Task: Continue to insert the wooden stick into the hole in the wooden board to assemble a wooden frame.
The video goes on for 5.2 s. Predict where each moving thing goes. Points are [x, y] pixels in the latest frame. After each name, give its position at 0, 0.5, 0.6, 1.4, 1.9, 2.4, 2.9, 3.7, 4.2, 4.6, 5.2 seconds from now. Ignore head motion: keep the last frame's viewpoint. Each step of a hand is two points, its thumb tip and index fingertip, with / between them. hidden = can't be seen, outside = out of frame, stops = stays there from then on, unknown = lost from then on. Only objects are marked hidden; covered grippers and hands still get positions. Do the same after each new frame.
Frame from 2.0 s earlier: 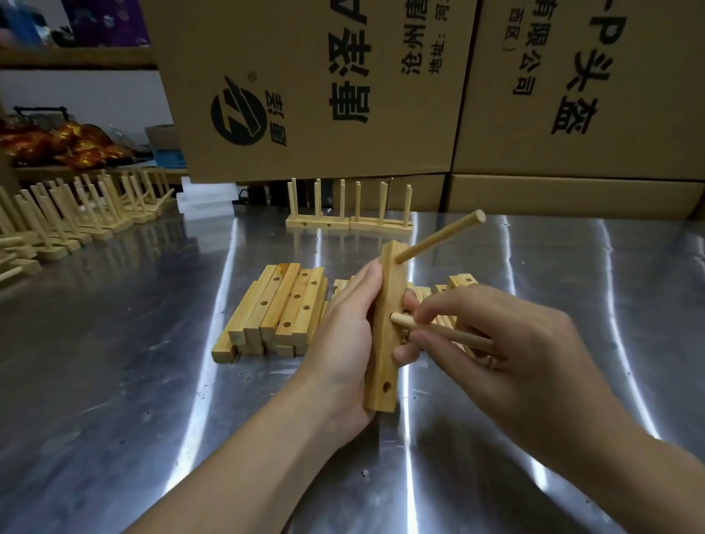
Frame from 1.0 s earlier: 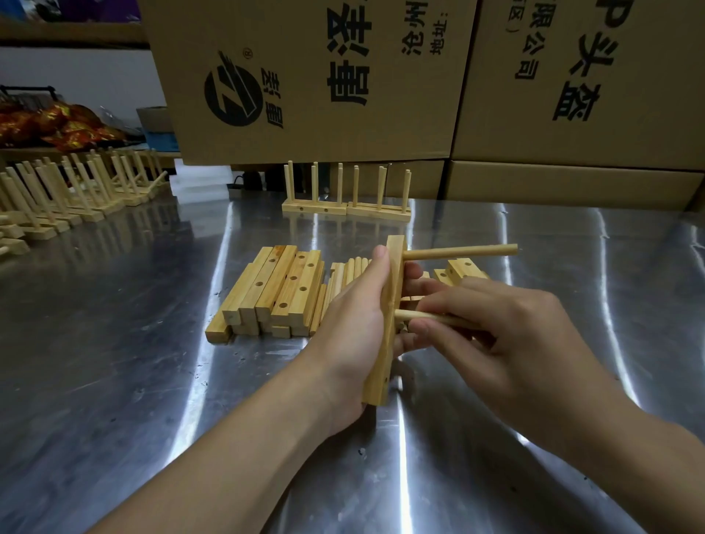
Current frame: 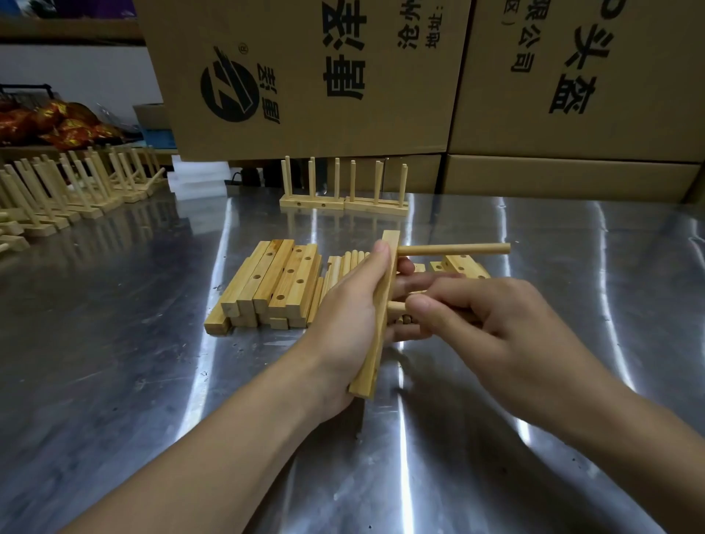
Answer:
wooden board with three holes: [378, 314] [384, 303] [386, 302] [327, 293] [325, 293] [328, 297] [339, 298] [341, 299] [339, 299] [339, 297] [350, 294]
darker wooden dowel: [454, 249] [461, 251] [467, 253] [341, 203] [339, 209] [334, 211] [347, 202] [348, 202] [351, 205] [373, 212] [408, 217]
wooden dowel: [439, 312] [443, 321] [447, 323] [364, 251] [361, 254] [357, 247] [367, 246] [366, 244] [369, 248] [387, 262] [411, 282]
wooden dowel: hidden hidden hidden hidden hidden [424, 271] [394, 291] [409, 302] [403, 306] [410, 339] [410, 354]
left hand: [380, 241]/[422, 274] [397, 240]/[415, 279] [398, 239]/[410, 278] [296, 232]/[333, 257] [297, 233]/[331, 258] [309, 244]/[337, 260] [321, 242]/[353, 256] [325, 241]/[361, 255] [326, 240]/[361, 253] [329, 235]/[366, 254] [343, 225]/[384, 254]
right hand: [414, 300]/[408, 336] [411, 302]/[434, 345] [410, 301]/[440, 340] [434, 326]/[428, 284] [409, 313]/[410, 294] [471, 259]/[460, 249] [432, 275]/[418, 266] [414, 287]/[386, 295] [401, 299]/[376, 323] [381, 348]/[383, 343] [375, 354]/[389, 375]

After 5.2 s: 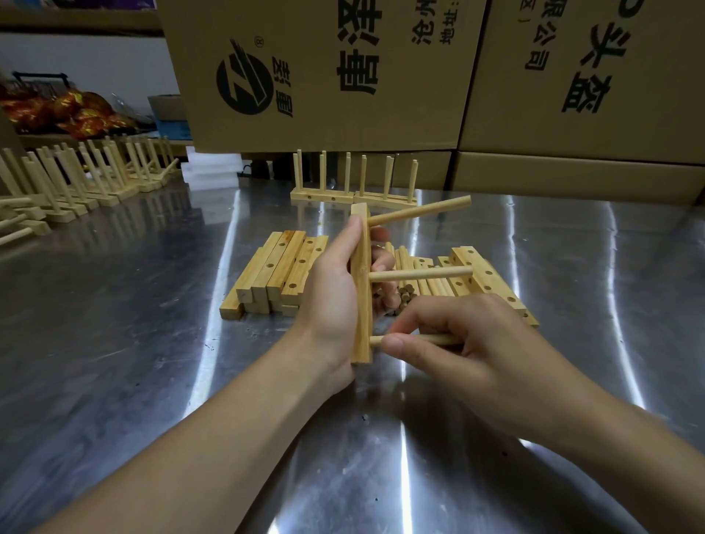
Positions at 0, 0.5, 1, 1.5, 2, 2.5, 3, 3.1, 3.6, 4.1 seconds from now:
wooden board with three holes: [361, 283] [361, 286] [373, 279] [369, 278] [413, 310] [416, 323] [415, 320] [415, 322] [414, 330] [408, 327]
darker wooden dowel: [420, 210] [408, 214] [435, 207] [430, 213] [507, 275] [512, 301] [510, 304] [513, 304] [517, 310] [515, 303]
wooden dowel: [421, 273] [417, 270] [429, 277] [421, 279] [470, 341] [470, 363] [464, 363] [465, 366] [459, 377] [469, 368]
wooden dowel: [419, 340] [422, 333] [426, 346] [420, 343] [442, 406] [433, 426] [422, 424] [421, 428] [412, 434] [430, 438]
left hand: [357, 217]/[396, 246] [354, 223]/[395, 247] [366, 212]/[403, 235] [363, 216]/[396, 239] [434, 252]/[439, 295] [444, 263]/[447, 306] [445, 256]/[445, 304] [445, 260]/[439, 309] [448, 264]/[438, 320] [444, 263]/[443, 311]
right hand: [386, 339]/[398, 359] [389, 335]/[422, 360] [392, 327]/[419, 372] [460, 250]/[445, 260] [569, 194]/[447, 226] [572, 186]/[436, 239] [559, 184]/[432, 240] [560, 179]/[430, 242] [566, 177]/[430, 255] [593, 160]/[433, 248]

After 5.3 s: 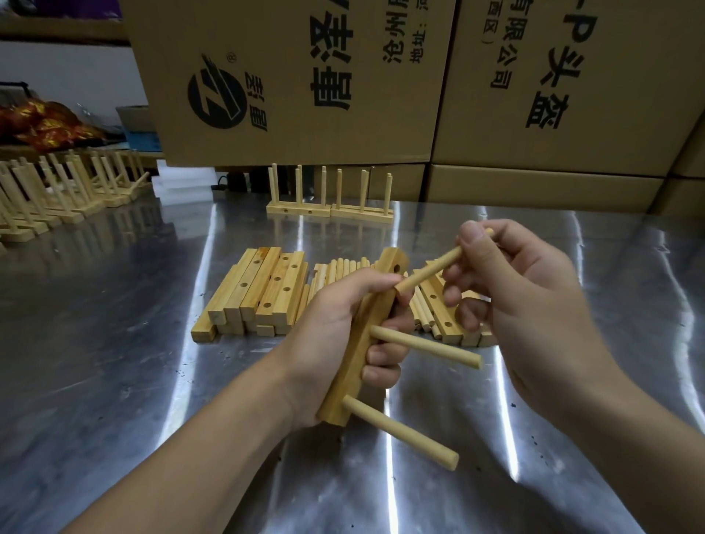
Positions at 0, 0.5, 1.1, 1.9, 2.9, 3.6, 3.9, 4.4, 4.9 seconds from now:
wooden board with three holes: [362, 334] [357, 327] [357, 329] [326, 310] [320, 307] [337, 319] [341, 321] [363, 342] [351, 320]
darker wooden dowel: [443, 262] [446, 251] [434, 282] hidden hidden hidden hidden hidden hidden
wooden dowel: [426, 346] [421, 337] [415, 347] [382, 303] [374, 290] [399, 321] [401, 331] [425, 360] [405, 314]
wooden dowel: [401, 432] [398, 420] [394, 418] [385, 369] [376, 359] [387, 393] [384, 400] [400, 430] [408, 384]
pale wooden dowel: hidden hidden hidden hidden [427, 247] [413, 250] [408, 268] [429, 292] [402, 250]
left hand: [400, 278]/[407, 307] [383, 278]/[398, 297] [384, 292]/[386, 300] [344, 265]/[345, 284] [331, 240]/[355, 269] [351, 248]/[376, 286] [357, 249]/[380, 293] [389, 265]/[391, 321] [340, 249]/[383, 294]
right hand: [468, 226]/[458, 247] [467, 236]/[471, 244] [420, 276]/[421, 295] [445, 281]/[457, 280] [479, 244]/[461, 234] [465, 252]/[452, 240] [446, 271]/[423, 281] [421, 274]/[433, 327] [499, 217]/[427, 264]

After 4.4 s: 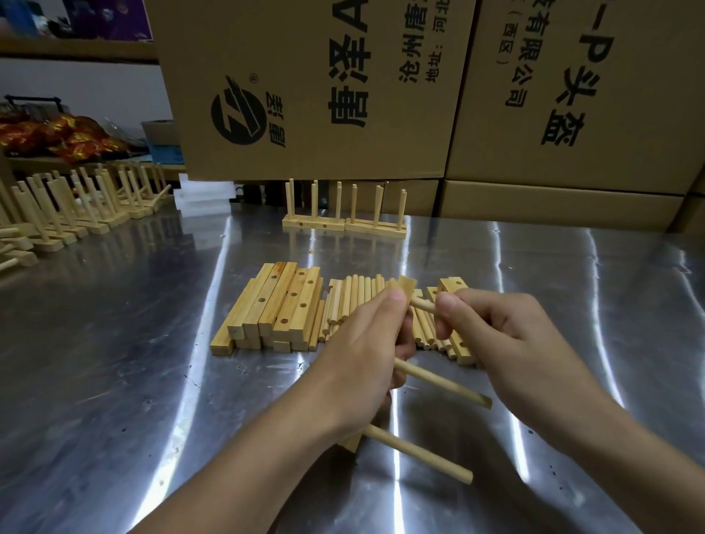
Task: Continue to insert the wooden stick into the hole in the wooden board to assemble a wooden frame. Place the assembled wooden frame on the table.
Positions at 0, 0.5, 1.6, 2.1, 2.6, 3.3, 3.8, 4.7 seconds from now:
wooden board with three holes: [380, 361] [367, 338] [450, 237] [433, 228] [439, 221] stops
wooden dowel: [443, 383] [421, 335] [457, 214] [440, 207] [444, 199] stops
wooden dowel: [419, 454] [423, 409] [486, 220] [466, 209] [468, 203] stops
pale wooden dowel: [446, 313] [418, 271] [430, 211] [416, 208] [419, 197] stops
wooden board with holes on two sides: [231, 323] [231, 323] [231, 323] [231, 323] [231, 323] [234, 316] [191, 259] [392, 271]
left hand: [406, 286]/[408, 340] [358, 267]/[398, 312] unknown
right hand: [438, 294]/[449, 347] [516, 241]/[443, 284] [471, 241]/[472, 243] [456, 233]/[459, 228] [472, 263]/[474, 273] [493, 314]/[497, 315] [494, 310]/[496, 309] [437, 309]/[442, 266]

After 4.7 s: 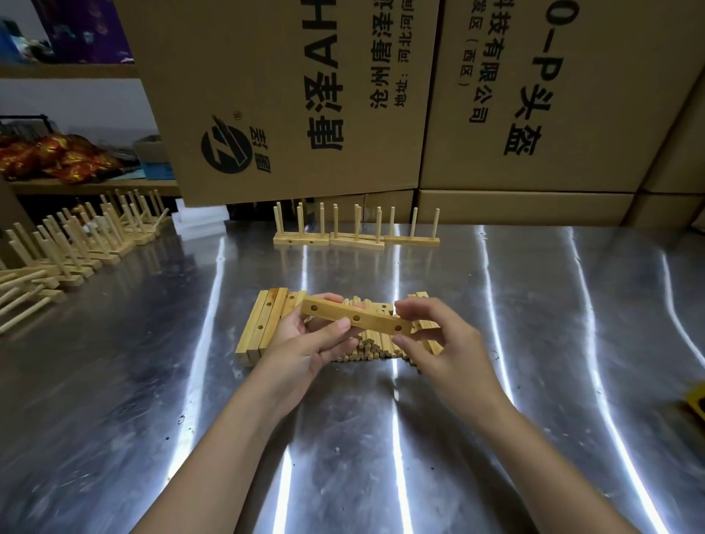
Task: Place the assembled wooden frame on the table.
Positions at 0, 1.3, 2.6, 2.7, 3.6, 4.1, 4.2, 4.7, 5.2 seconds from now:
wooden board with holes on two sides: [357, 316] [367, 374] [367, 374] [367, 374] [331, 355] [333, 373] [332, 373] [329, 373] [326, 367]
wooden dowel: hidden hidden [380, 316] [381, 317] [395, 312] [378, 315] [378, 317] [373, 325] [376, 325]
left hand: [352, 322]/[343, 299] [372, 344]/[374, 334] [345, 321]/[338, 302] [345, 321]/[340, 306] [321, 301]/[331, 294] [338, 315]/[353, 308] stops
right hand: [395, 338]/[396, 307] [413, 342]/[407, 336] [411, 323]/[411, 313] [412, 322]/[412, 312] [428, 310]/[427, 306] [412, 319]/[414, 310] [410, 320]/[411, 312] [399, 328]/[403, 321] [407, 326]/[411, 335]

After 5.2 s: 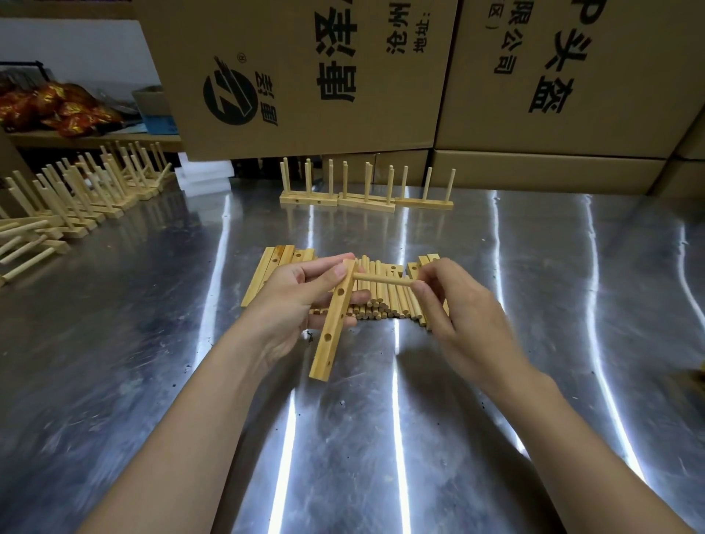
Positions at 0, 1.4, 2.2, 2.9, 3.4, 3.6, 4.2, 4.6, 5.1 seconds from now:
wooden board with holes on two sides: [334, 319] [368, 247] [360, 251] [323, 303] [320, 305] [315, 302] [317, 306] [325, 301] [338, 305]
wooden dowel: [387, 280] [321, 203] [314, 205] [355, 237] [360, 249] [354, 242] [363, 257] [371, 253] [383, 261]
wooden dowel: hidden hidden [416, 270] [390, 272] [364, 292] [361, 292] [363, 300] [370, 297] [375, 301]
left hand: [346, 270]/[357, 263] [319, 250]/[318, 236] [310, 248]/[315, 239] [321, 252]/[345, 250] [318, 253]/[343, 251] [313, 249]/[337, 246] [309, 244]/[341, 240] [320, 246]/[345, 252] [333, 258]/[349, 251]
right hand: [419, 282]/[423, 291] [406, 323]/[408, 299] [452, 274]/[448, 272] [431, 273]/[427, 264] [404, 292]/[399, 281] [401, 294]/[397, 288] [400, 296]/[396, 304] [389, 298]/[390, 300] [399, 292]/[410, 318]

